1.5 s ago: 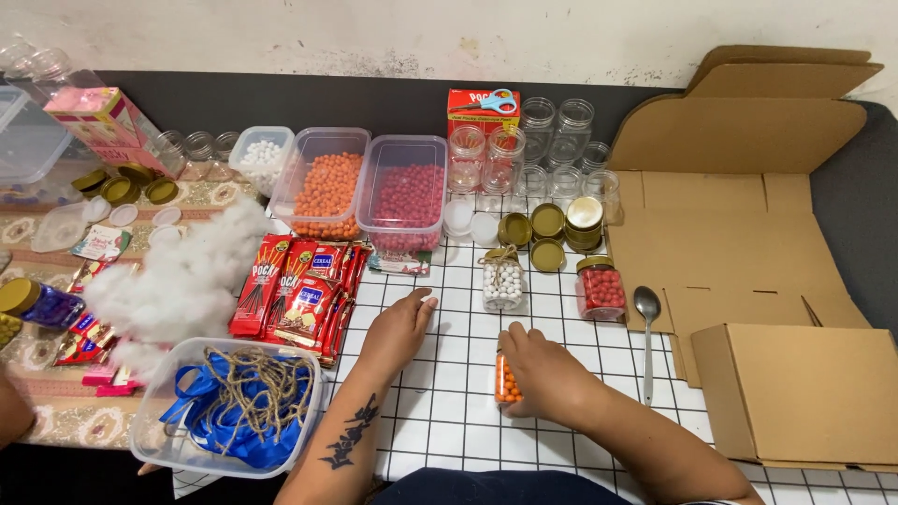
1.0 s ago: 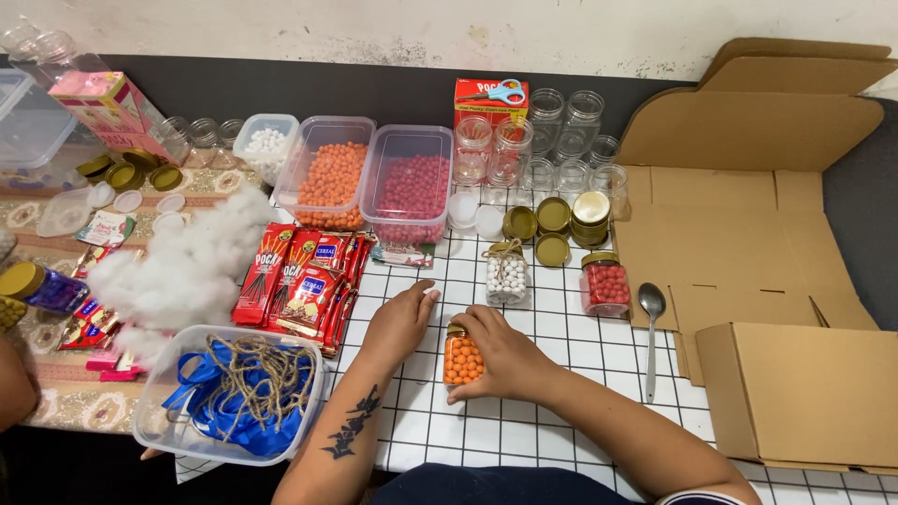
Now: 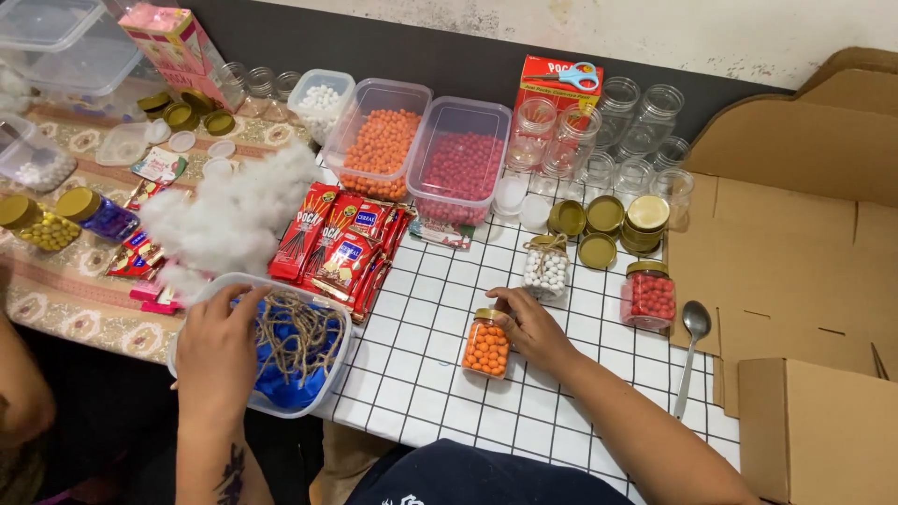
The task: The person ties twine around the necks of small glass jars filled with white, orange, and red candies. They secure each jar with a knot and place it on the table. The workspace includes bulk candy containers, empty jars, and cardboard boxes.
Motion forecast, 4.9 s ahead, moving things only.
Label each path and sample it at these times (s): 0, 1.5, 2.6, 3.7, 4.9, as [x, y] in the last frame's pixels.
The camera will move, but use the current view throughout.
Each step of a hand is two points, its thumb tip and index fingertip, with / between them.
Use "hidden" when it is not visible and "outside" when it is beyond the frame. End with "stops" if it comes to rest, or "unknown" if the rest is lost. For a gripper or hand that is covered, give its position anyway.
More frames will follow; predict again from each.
piece of twine: hidden hidden [251, 330] [422, 347] [482, 305]
piece of twine: hidden hidden [272, 350] [456, 398] [468, 387]
left hand: [243, 322]/[264, 289] [262, 306]/[261, 297] [168, 294]/[189, 266] [450, 374]/[464, 394] [413, 309]/[427, 284]
right hand: [498, 315]/[488, 297] [497, 312]/[487, 299] [498, 314]/[487, 301] [467, 400]/[467, 323] [558, 300]/[542, 293]

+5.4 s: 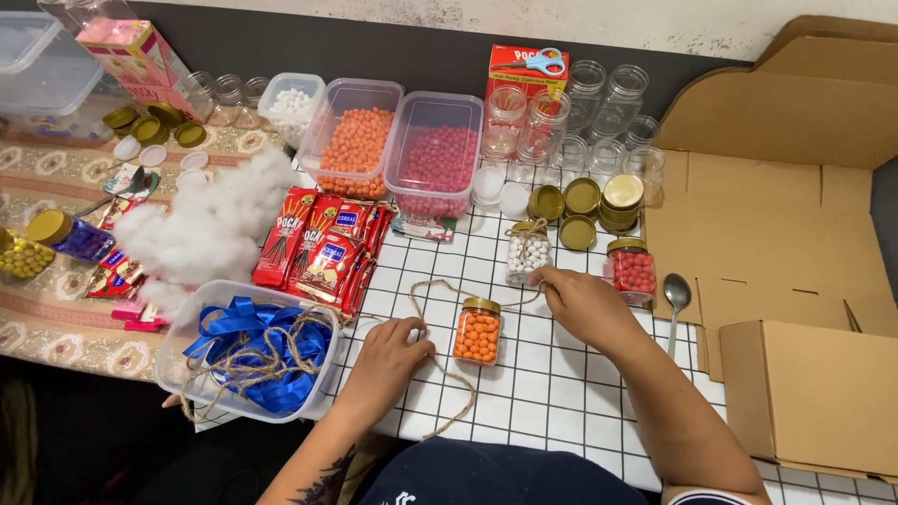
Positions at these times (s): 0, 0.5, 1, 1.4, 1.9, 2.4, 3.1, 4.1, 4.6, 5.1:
piece of twine: [463, 293] [455, 290] [458, 292] [459, 286] [474, 291] [488, 296] [489, 292] [507, 293] [501, 294] [484, 298]
piece of twine: [456, 376] [282, 340] [251, 360] hidden hidden hidden hidden hidden hidden hidden
left hand: [416, 361]/[426, 353] [257, 340]/[258, 330] [214, 348]/[190, 348] [397, 345]/[396, 329] [454, 307]/[472, 286] [465, 306]/[461, 306] [458, 294]/[453, 316] [500, 312]/[501, 279] [505, 318]/[508, 309] [485, 302]/[478, 297]
right hand: [551, 286]/[535, 285] [550, 287]/[535, 289] [548, 296]/[534, 294] [533, 321]/[538, 305] [498, 372]/[512, 303] [487, 364]/[517, 319] [528, 299]/[519, 290] [514, 305]/[517, 293] [490, 315]/[496, 283] [494, 317]/[491, 285]

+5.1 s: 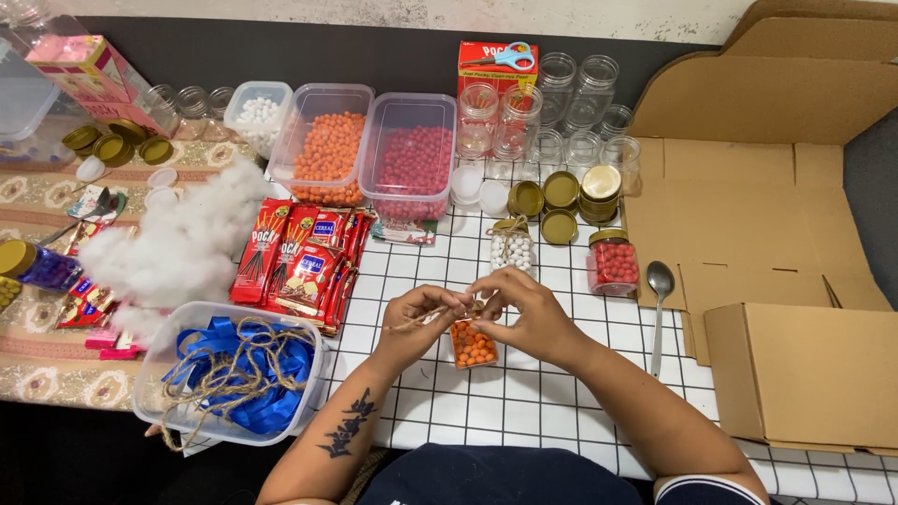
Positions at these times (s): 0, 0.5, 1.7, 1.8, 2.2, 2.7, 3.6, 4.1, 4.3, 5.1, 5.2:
left hand: [464, 308]/[456, 304] [475, 328]/[467, 336] [429, 326]/[446, 322] [422, 332]/[440, 324] [406, 337]/[428, 329] [431, 382]/[440, 330] [425, 369]/[452, 325] [435, 331]/[434, 334] [445, 323]/[449, 334] [456, 312]/[463, 298] [459, 313]/[467, 297]
right hand: [475, 323]/[469, 291] [475, 316]/[458, 293] [513, 303]/[507, 300] [520, 302]/[513, 299] [531, 304]/[527, 308] [496, 316]/[491, 310] [481, 308]/[473, 314] [477, 311]/[475, 313] [477, 309]/[475, 313] [481, 310]/[474, 301] [482, 310]/[474, 303]

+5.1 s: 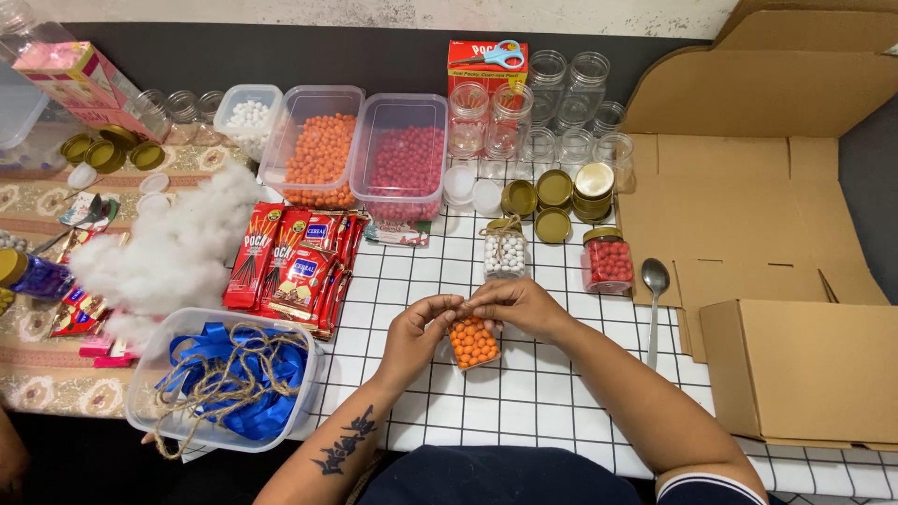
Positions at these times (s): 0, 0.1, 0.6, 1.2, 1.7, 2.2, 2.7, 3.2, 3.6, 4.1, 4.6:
left hand: [451, 313]/[459, 299] [454, 314]/[462, 298] [461, 311]/[464, 301] [454, 309]/[455, 299] [463, 325]/[456, 320] [469, 329]/[458, 346] [462, 323]/[451, 343] [439, 325]/[431, 332] [427, 319]/[418, 320] [418, 319]/[419, 317] [433, 313]/[439, 305]
right hand: [477, 310]/[469, 302] [477, 311]/[469, 304] [471, 314]/[481, 296] [466, 320]/[468, 314] [467, 323]/[467, 312] [469, 319]/[454, 308] [471, 313]/[463, 301] [482, 315]/[481, 312] [489, 323]/[482, 315] [491, 328]/[480, 314] [464, 318]/[465, 316]

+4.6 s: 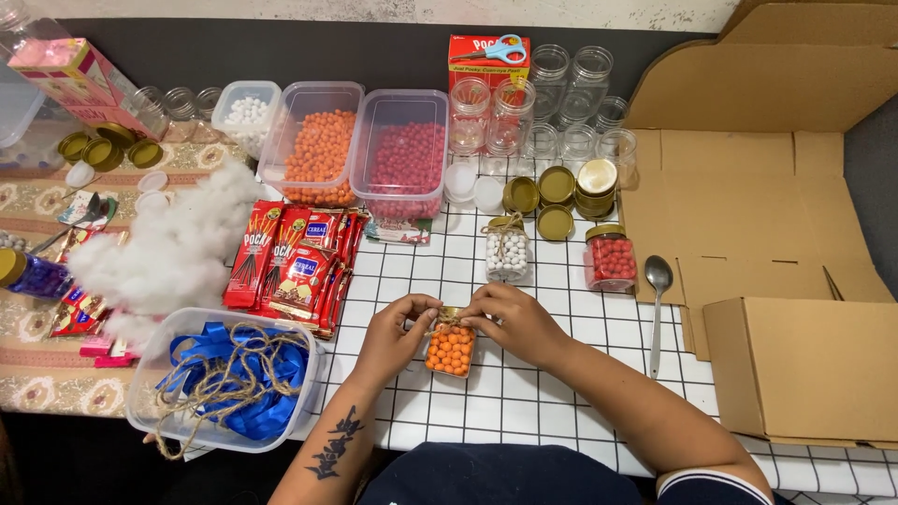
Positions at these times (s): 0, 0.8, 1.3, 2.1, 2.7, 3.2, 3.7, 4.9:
jar of orange candies: [450, 344] [450, 344] [450, 344] [441, 356] [453, 357] [549, 316] [548, 257] [544, 254]
jar of red candies: [610, 258] [610, 258] [610, 258] [610, 258] [610, 258] [610, 258] [610, 258] [559, 335]
piece of twine: [450, 320] [449, 325] [447, 325] [448, 326] [444, 328] hidden hidden [549, 234]
left hand: [434, 312]/[439, 304] [434, 314]/[432, 305] [432, 312]/[430, 305] [451, 339]/[438, 301] [458, 341]/[444, 300] [454, 331]/[446, 302] [454, 333]/[449, 305] [459, 341]/[454, 311]
right hand: [466, 317]/[466, 316] [458, 350]/[467, 347] [453, 363]/[461, 353] [456, 384]/[447, 354] [456, 391]/[440, 311] [547, 353]/[534, 280] [538, 289]/[539, 227] [575, 373]/[544, 315]

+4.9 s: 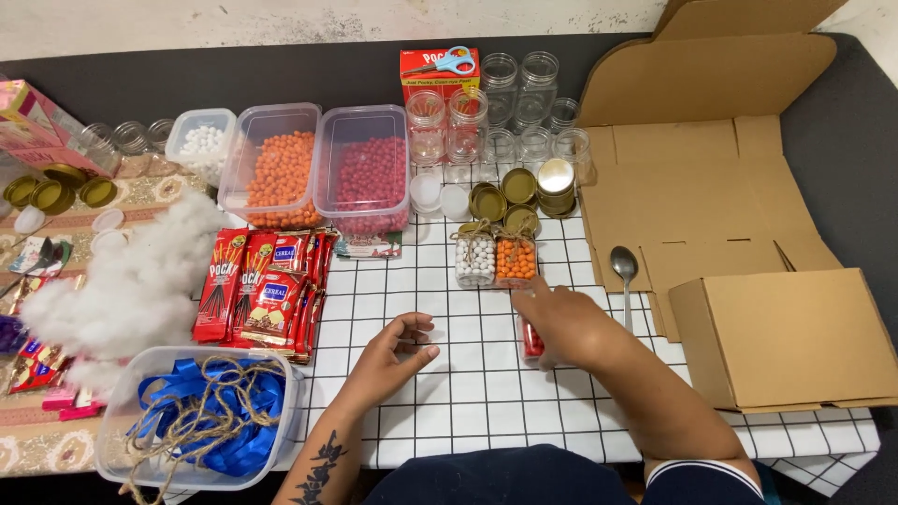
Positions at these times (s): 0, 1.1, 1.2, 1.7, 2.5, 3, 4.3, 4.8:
jar of red candies: [533, 334] [450, 369] stops
piece of twine: hidden hidden hidden hidden [214, 390] [166, 416] [415, 348] [423, 336]
left hand: [437, 351]/[430, 322] [451, 413]/[452, 330] [449, 412]/[451, 330] [388, 392]/[382, 344] [207, 376]/[198, 370] [132, 387]/[100, 403] [424, 353]/[428, 339] [417, 347]/[426, 339]
right hand: [553, 370]/[518, 315] [505, 264]/[504, 264] [530, 236]/[531, 233] [475, 359]/[469, 337] [481, 355]/[472, 332] [477, 349]/[466, 329] [533, 356]/[507, 313] [463, 421]/[439, 333]

